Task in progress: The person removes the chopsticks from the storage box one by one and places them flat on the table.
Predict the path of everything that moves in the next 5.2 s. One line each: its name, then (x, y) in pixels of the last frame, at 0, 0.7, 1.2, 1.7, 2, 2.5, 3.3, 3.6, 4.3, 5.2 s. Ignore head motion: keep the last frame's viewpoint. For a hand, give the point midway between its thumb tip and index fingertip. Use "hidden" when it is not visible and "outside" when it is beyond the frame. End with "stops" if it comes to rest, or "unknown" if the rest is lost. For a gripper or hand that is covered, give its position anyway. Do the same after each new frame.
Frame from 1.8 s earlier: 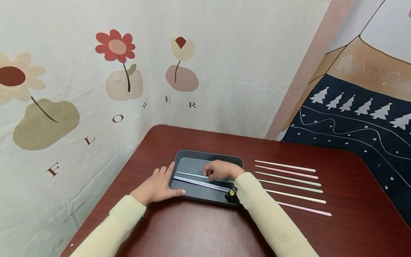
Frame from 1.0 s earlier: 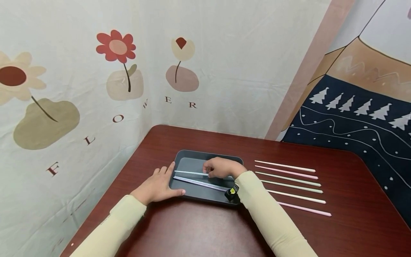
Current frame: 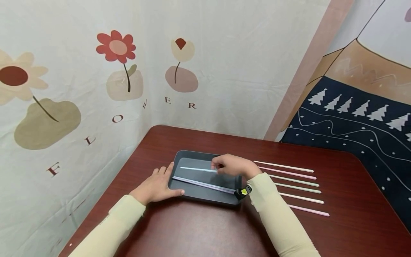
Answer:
light blue chopstick: (213, 171) (241, 178) (267, 187) (287, 199) (294, 207) (294, 215) stops
right hand: (209, 172) (238, 179) (262, 188) (282, 199) (288, 208) (288, 216) (288, 219) (288, 220) (288, 218) (273, 202)

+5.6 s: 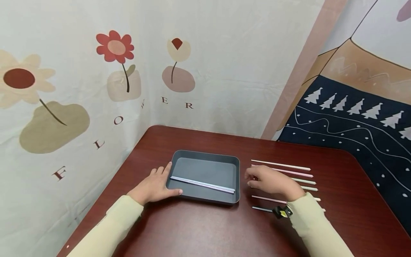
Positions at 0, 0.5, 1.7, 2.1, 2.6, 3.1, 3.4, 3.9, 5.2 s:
light blue chopstick: (203, 183) (203, 183) (202, 182) (203, 179) (203, 177) (202, 171) (206, 170) (228, 170) (289, 211)
right hand: (242, 184) (215, 177) (200, 183) (200, 179) (200, 178) (200, 172) (204, 171) (226, 172) (284, 212)

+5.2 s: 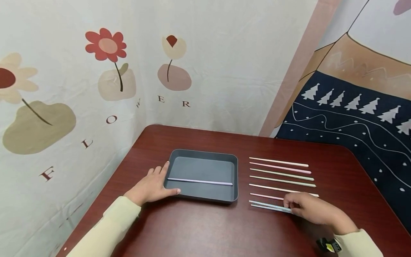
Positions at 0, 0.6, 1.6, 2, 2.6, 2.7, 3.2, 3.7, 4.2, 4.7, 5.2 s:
light blue chopstick: (288, 209) (291, 222) stops
right hand: (282, 211) (285, 223) (287, 226) (286, 226) (274, 214) (269, 210) (236, 188) (209, 177) (194, 180) stops

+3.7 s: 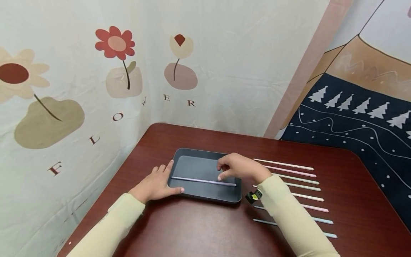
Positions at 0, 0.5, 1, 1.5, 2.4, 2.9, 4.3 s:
light purple chopstick: (204, 181) (204, 181) (204, 181) (204, 180) (212, 169) (238, 175) (301, 228)
right hand: (213, 177) (199, 179) (196, 183) (197, 181) (207, 171) (233, 177) (294, 231)

